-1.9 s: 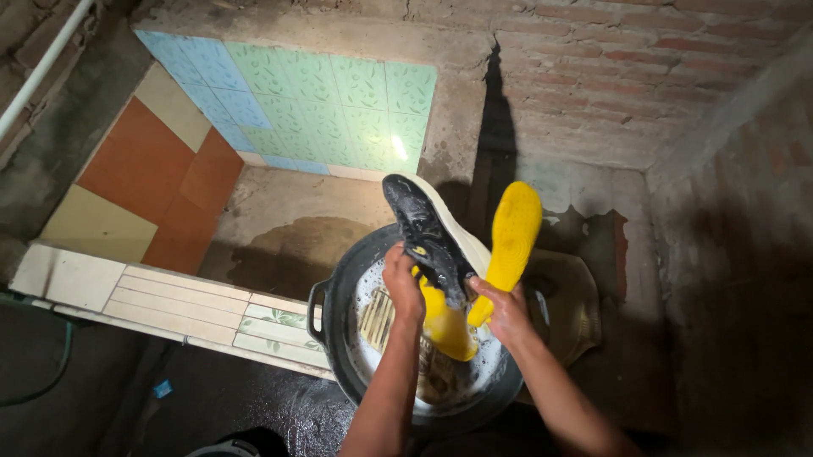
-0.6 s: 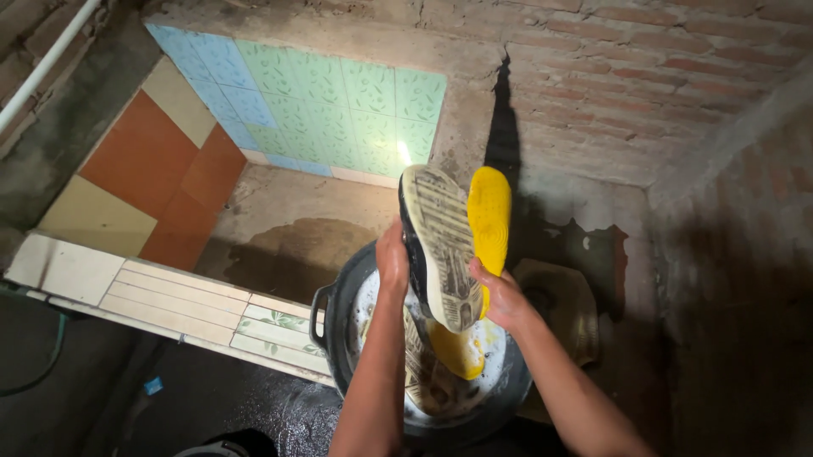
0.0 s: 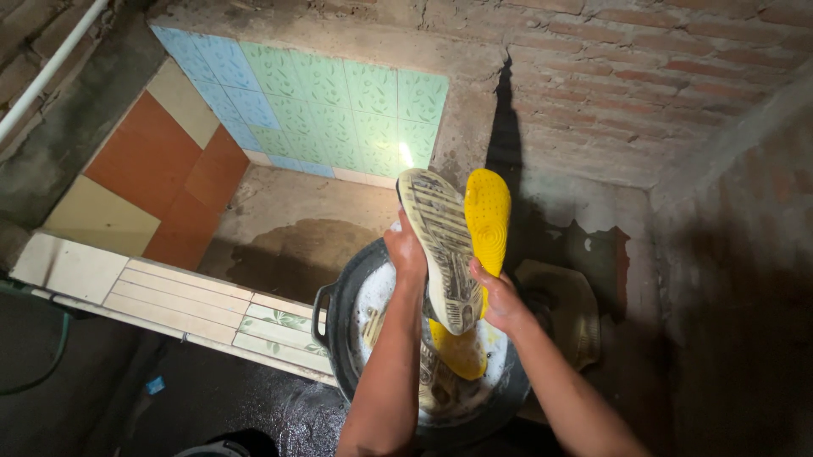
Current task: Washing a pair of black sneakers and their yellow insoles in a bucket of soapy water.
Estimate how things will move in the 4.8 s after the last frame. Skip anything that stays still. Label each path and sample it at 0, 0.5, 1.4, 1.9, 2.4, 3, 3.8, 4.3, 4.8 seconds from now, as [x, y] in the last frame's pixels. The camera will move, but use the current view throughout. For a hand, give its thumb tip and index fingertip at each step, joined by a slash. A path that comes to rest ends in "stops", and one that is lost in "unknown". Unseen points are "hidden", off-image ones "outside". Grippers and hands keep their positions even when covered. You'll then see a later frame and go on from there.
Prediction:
black sneaker with white sole: [441, 250] [437, 245] [477, 240] [466, 223] [439, 224] [436, 227] [444, 227] [436, 217] [431, 218]
yellow insole: [488, 235] [480, 217] [530, 204] [516, 186] [469, 187] [487, 204] [503, 195] [481, 188] [464, 199]
left hand: [402, 206]/[424, 220] [423, 207]/[417, 222] [455, 212]/[445, 226] [429, 213]/[419, 239] [433, 249]/[435, 247] [463, 268]/[443, 236] [438, 243]/[441, 228] [457, 221]/[447, 217] [431, 201]/[424, 209]
right hand: [474, 263]/[463, 255] [462, 249]/[457, 249] [504, 228]/[473, 220] [485, 206]/[472, 208] [458, 218]/[459, 220] [469, 238]/[470, 229] [474, 230]/[490, 228] [477, 230]/[496, 212] [458, 248]/[468, 209]

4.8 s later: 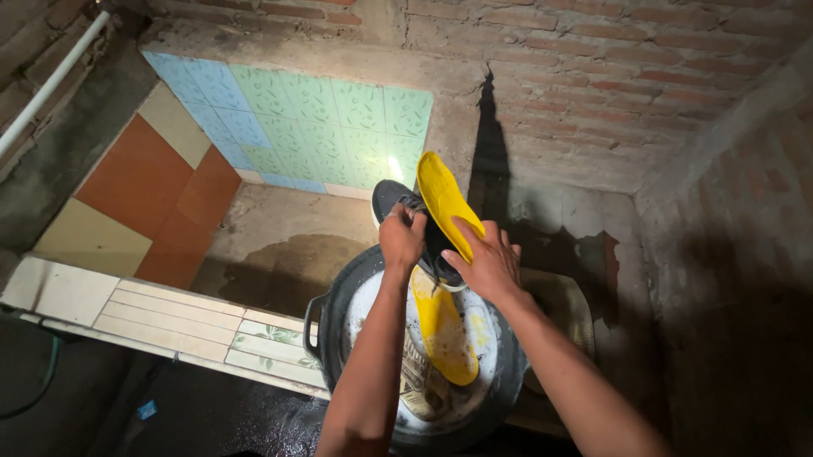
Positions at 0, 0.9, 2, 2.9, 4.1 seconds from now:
yellow insole: [451, 209] [438, 206] [485, 172] [466, 213] [454, 230]
left hand: [419, 212]/[413, 220] [421, 214]/[414, 205] [414, 212]/[407, 216] [415, 206]/[408, 213] [406, 201]/[408, 216]
right hand: [447, 257]/[455, 218] [440, 238]/[456, 210] [458, 182]/[464, 176] [447, 232]/[462, 211] [440, 249]/[468, 220]

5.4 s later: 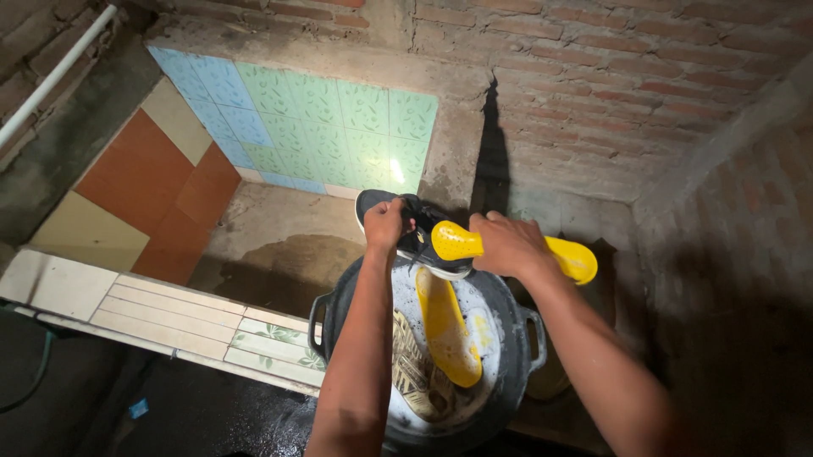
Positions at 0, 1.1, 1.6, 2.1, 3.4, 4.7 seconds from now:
yellow insole: [514, 250] [477, 242] [449, 237] [436, 231] [446, 238] [444, 236]
left hand: [400, 198]/[401, 211] [406, 200]/[403, 217] [403, 203]/[402, 219] [404, 204]/[400, 219] [415, 206]/[406, 218] [456, 267]/[451, 264]
right hand: [481, 262]/[477, 236] [461, 263]/[459, 222] [460, 271]/[455, 224] [440, 249]/[438, 238] [464, 231]/[471, 215] [466, 240]/[466, 231]

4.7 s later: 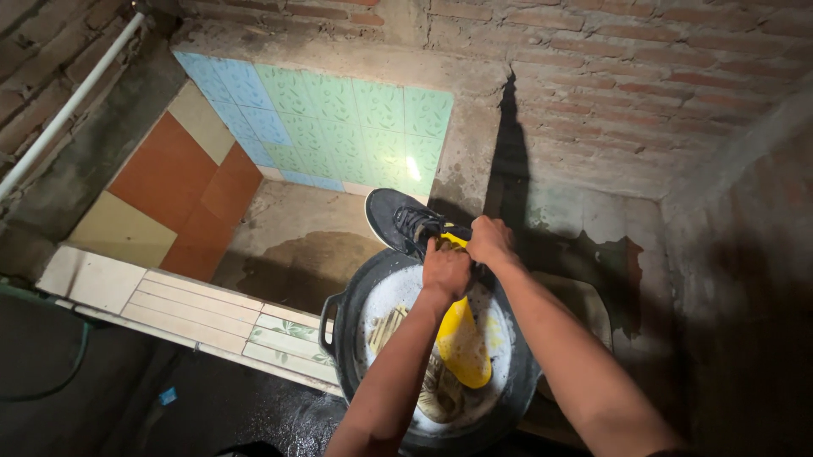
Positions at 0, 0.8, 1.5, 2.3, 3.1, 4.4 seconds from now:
black sneaker with white sole: [423, 228] [424, 229] [424, 232] [452, 168] [457, 161] [468, 158]
yellow insole: [453, 239] [453, 241] [453, 250] [474, 188] [477, 174] [492, 164]
left hand: [465, 271]/[460, 267] [479, 270]/[467, 265] [434, 233]/[421, 225] [476, 201]/[444, 166] [461, 206]/[473, 185] [468, 199]/[470, 166]
right hand: [476, 243]/[476, 234] [464, 247]/[477, 245] [463, 248]/[475, 244] [492, 203]/[492, 195] [490, 186]/[496, 177] [503, 195]/[505, 170]

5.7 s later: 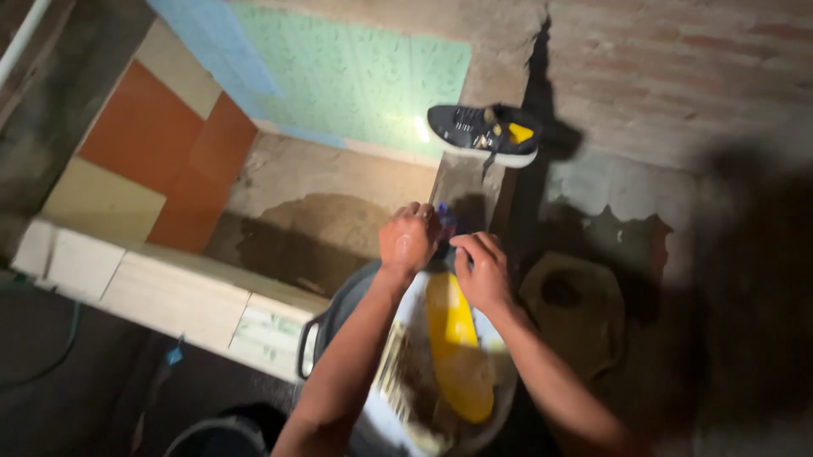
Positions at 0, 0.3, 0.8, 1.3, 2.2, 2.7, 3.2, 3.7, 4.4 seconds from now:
black sneaker with white sole: [413, 378] [413, 378] [413, 378] [410, 387] [430, 362] [450, 310] [441, 307] [440, 310] [429, 335]
small white scrub brush: hidden hidden hidden hidden hidden [478, 347] [494, 312] [467, 306] [482, 218]
left hand: [435, 224]/[429, 222] [432, 294]/[425, 293] [445, 308]/[422, 307] [418, 310]/[392, 314] [477, 295]/[457, 306] [451, 277]/[436, 256] [416, 258]/[424, 256] [416, 258]/[419, 271] [447, 209]/[438, 199]
right hand: [461, 253]/[455, 243] [453, 312]/[450, 291] [453, 336]/[466, 312] [454, 344]/[465, 329] [451, 320]/[459, 328] [454, 292]/[454, 277] [473, 272]/[476, 270] [476, 275]/[467, 292] [483, 212]/[488, 209]

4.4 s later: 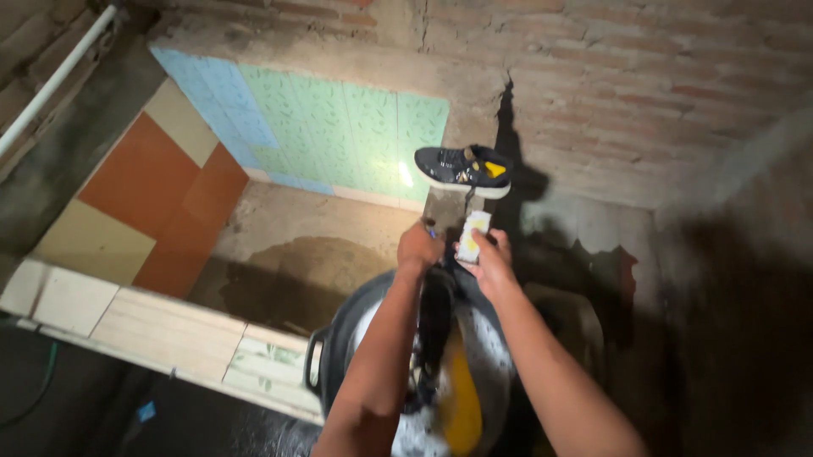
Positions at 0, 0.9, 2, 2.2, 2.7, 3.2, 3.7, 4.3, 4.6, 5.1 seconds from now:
small white scrub brush: [473, 236] [490, 234] [465, 235] [464, 236] [469, 238] [463, 236] [467, 235] [466, 241] [463, 263] [472, 279]
blue detergent sachet: [431, 231] [449, 219] [444, 243] [443, 243] [450, 248] [444, 235] [424, 221] [435, 259] [436, 236] [436, 236]
left hand: [441, 228]/[432, 220] [449, 235]/[447, 226] [455, 235]/[450, 243] [456, 236]/[448, 240] [464, 243]/[450, 247] [456, 228]/[446, 233] [432, 219]/[421, 223] [442, 247]/[428, 242] [431, 263]/[425, 267] [449, 320]/[422, 284]
right hand: [473, 230]/[477, 228] [489, 229]/[493, 227] [476, 224]/[470, 222] [475, 225]/[470, 222] [489, 220]/[473, 222] [473, 220]/[464, 225] [466, 225]/[469, 228] [468, 236]/[467, 235] [464, 255]/[463, 258] [471, 277]/[474, 272]

